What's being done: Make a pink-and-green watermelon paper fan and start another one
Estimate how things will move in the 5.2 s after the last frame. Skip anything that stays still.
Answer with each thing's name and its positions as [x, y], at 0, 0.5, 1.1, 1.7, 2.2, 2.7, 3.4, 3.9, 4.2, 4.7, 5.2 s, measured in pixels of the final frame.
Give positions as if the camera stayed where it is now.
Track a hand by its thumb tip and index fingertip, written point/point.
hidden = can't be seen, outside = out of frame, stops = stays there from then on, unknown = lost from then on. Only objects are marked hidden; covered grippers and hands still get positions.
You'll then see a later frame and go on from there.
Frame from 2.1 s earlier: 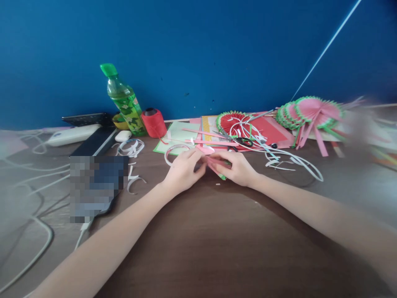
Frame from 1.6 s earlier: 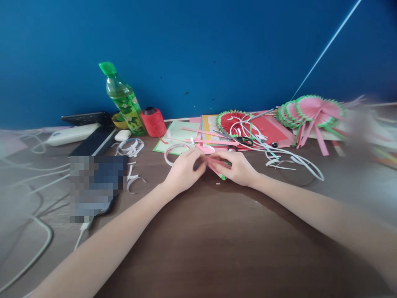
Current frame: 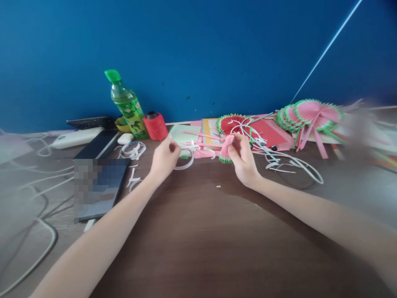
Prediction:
pink-and-green pleated paper fan: [226, 150] [220, 153] [211, 161] [205, 154] [205, 155] [217, 163] stops
pink paper handle strip: [210, 146] [210, 146] [212, 145] [213, 144] [230, 116] [221, 127] [218, 133] [218, 135] [214, 138] [211, 140] [210, 138]
white tape backing strip: [185, 148] [163, 140] stops
left hand: [177, 148]/[177, 150] [155, 134]/[159, 131] [215, 170]/[211, 150] [208, 159]/[204, 148] [206, 159]/[206, 148] [211, 167]/[220, 157] [211, 168]/[221, 159] [210, 167]/[219, 156] [210, 167]/[218, 155] [208, 168]/[214, 154] [209, 166]/[213, 154]
right hand: [230, 146]/[226, 136] [221, 152]/[217, 140] [216, 164]/[207, 154] [225, 146]/[217, 144] [230, 132]/[230, 132] [223, 134]/[223, 136] [219, 141]/[220, 142] [217, 144]/[218, 142] [216, 147]/[215, 146] [214, 149]/[211, 147] [213, 150]/[210, 147]

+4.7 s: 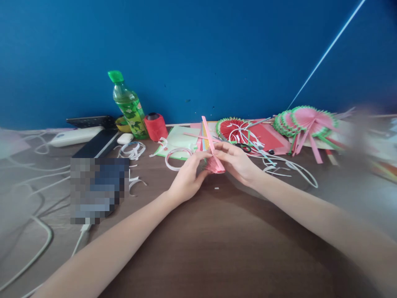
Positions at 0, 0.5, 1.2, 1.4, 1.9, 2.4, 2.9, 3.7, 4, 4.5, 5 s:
pink-and-green pleated paper fan: [215, 166] [214, 165] [214, 165] [214, 165] [214, 166] [216, 167] [211, 162] [207, 159] [209, 159] [208, 158] [200, 158]
pink paper handle strip: [211, 142] [209, 141] [209, 142] [208, 143] [206, 147] [214, 164] [210, 157] [206, 156] [208, 156] [207, 156] [199, 155]
pink paper handle strip: [204, 137] [204, 137] [204, 137] [204, 137] [204, 137] [204, 137] [204, 137] [204, 137] [204, 137] [204, 136] [201, 124]
left hand: [207, 170]/[213, 157] [208, 168]/[212, 157] [207, 168]/[211, 156] [207, 167]/[211, 157] [208, 168]/[212, 156] [210, 169]/[214, 158] [209, 166]/[209, 156] [207, 162]/[204, 154] [206, 164]/[205, 155] [206, 164]/[205, 154] [203, 163]/[198, 154]
right hand: [213, 152]/[211, 149] [212, 153]/[209, 149] [212, 155]/[210, 149] [212, 156]/[212, 147] [212, 156]/[210, 148] [213, 159]/[210, 156] [219, 159]/[209, 147] [215, 160]/[208, 156] [215, 164]/[209, 154] [222, 138]/[216, 137] [203, 124]/[201, 123]

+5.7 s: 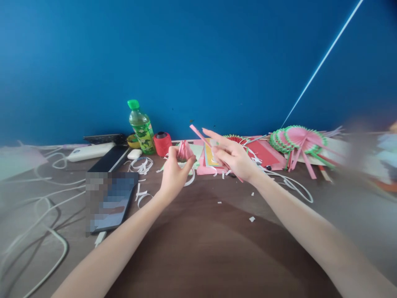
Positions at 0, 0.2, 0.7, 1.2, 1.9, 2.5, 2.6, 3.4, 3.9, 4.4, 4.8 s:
pink-and-green pleated paper fan: [185, 152] [184, 151] [185, 151] [188, 151] [188, 151] [189, 151] [190, 151] [190, 147] [208, 158] [213, 165] [213, 164]
pink paper handle strip: hidden hidden hidden hidden hidden hidden hidden hidden [203, 186] [207, 194] [209, 195]
pink paper handle strip: [212, 148] [209, 153] [207, 156] [206, 158] [206, 159] [206, 160] [206, 160] [203, 163] hidden hidden hidden
left hand: [192, 157]/[184, 157] [192, 157]/[183, 157] [193, 157]/[184, 156] [197, 158]/[186, 161] [199, 158]/[191, 154] [201, 159]/[192, 154] [201, 159]/[193, 154] [199, 157]/[198, 153] [210, 170]/[212, 167] [213, 177]/[218, 164] [215, 175]/[218, 168]
right hand: [213, 148]/[203, 133] [210, 157]/[195, 146] [209, 160]/[195, 148] [206, 161]/[193, 149] [205, 162]/[193, 150] [204, 163]/[192, 150] [204, 163]/[192, 151] [202, 166]/[191, 151] [217, 155]/[205, 150] [221, 157]/[217, 157] [219, 152]/[215, 156]

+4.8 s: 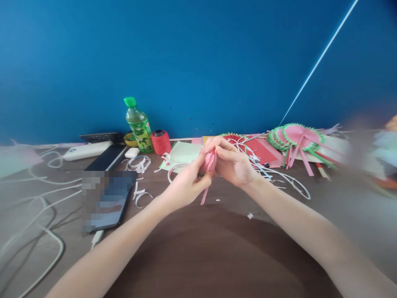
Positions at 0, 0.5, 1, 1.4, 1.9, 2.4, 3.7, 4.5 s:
pink-and-green pleated paper fan: [210, 161] [209, 164] [207, 166] [202, 160] [203, 164] [206, 169] [194, 158] [205, 180]
pink paper handle strip: [205, 192] [194, 192] [193, 196] [193, 192] [198, 199] [200, 197] [166, 159] [167, 155]
pink paper handle strip: hidden [222, 186] [223, 189] [219, 187] [205, 198] [209, 197] [221, 140] [221, 146]
left hand: [212, 173]/[215, 165] [222, 176]/[221, 169] [222, 174]/[222, 176] [215, 166]/[218, 172] [218, 168]/[214, 181] [208, 155]/[216, 172] [171, 167]/[174, 166] [174, 159]/[184, 166]
right hand: [215, 148]/[211, 153] [208, 143]/[203, 152] [205, 145]/[201, 155] [204, 144]/[190, 152] [199, 155]/[196, 161] [203, 148]/[193, 161] [230, 142]/[217, 143] [229, 139]/[218, 149]

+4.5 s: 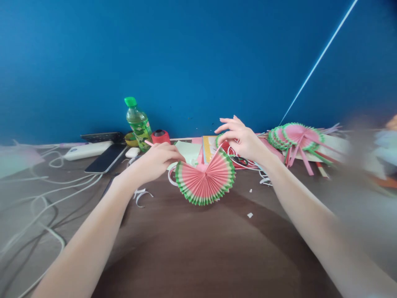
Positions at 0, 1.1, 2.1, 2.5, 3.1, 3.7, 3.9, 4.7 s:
pink-and-green pleated paper fan: [205, 179] [226, 176] [194, 127] [194, 123] [187, 123] [186, 127] [185, 126] [168, 126]
pink paper handle strip: [167, 155] [202, 167] [190, 157] [184, 153] [189, 153] [192, 155] [191, 155] [182, 158]
pink paper handle strip: [221, 145] [203, 165] [191, 157] [186, 153] [191, 153] [194, 155] [194, 155] [185, 157]
left hand: [174, 159]/[185, 165] [196, 166]/[191, 164] [179, 155]/[180, 157] [186, 156]/[192, 156] [199, 162]/[193, 161] [198, 161]/[201, 159] [197, 160]/[200, 163] [187, 149]/[185, 150]
right hand: [229, 139]/[218, 148] [220, 135]/[204, 123] [215, 134]/[209, 146] [187, 176]/[184, 172] [186, 172]/[184, 173] [188, 175]/[185, 175] [190, 175]/[185, 167] [192, 174]/[190, 169]

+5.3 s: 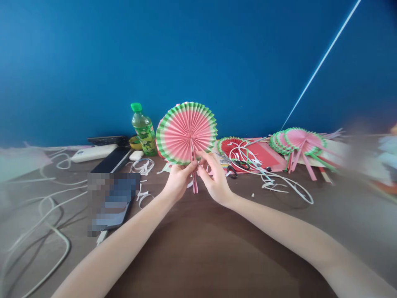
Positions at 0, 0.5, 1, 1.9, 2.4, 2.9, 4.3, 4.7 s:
pink-and-green pleated paper fan: [187, 133] [188, 136] [199, 139] [210, 137] [183, 133] [180, 131] [235, 126] [263, 117]
pink paper handle strip: [193, 164] [195, 168] [193, 187] [201, 167] [186, 160] [188, 156] [249, 147] [275, 141]
pink paper handle strip: [195, 164] [197, 168] [196, 187] [203, 167] [188, 160] [190, 155] [251, 146] [277, 139]
left hand: [199, 161]/[200, 161] [202, 163]/[200, 161] [201, 167]/[201, 170] [201, 169]/[200, 178] [191, 160]/[189, 172] [193, 161]/[195, 167] [196, 174]/[201, 168] [195, 174]/[201, 171]
right hand: [201, 168]/[194, 154] [202, 166]/[194, 158] [200, 159]/[204, 163] [205, 153]/[209, 159] [196, 168]/[201, 179] [192, 178]/[192, 177] [256, 156]/[251, 155] [278, 150]/[272, 148]

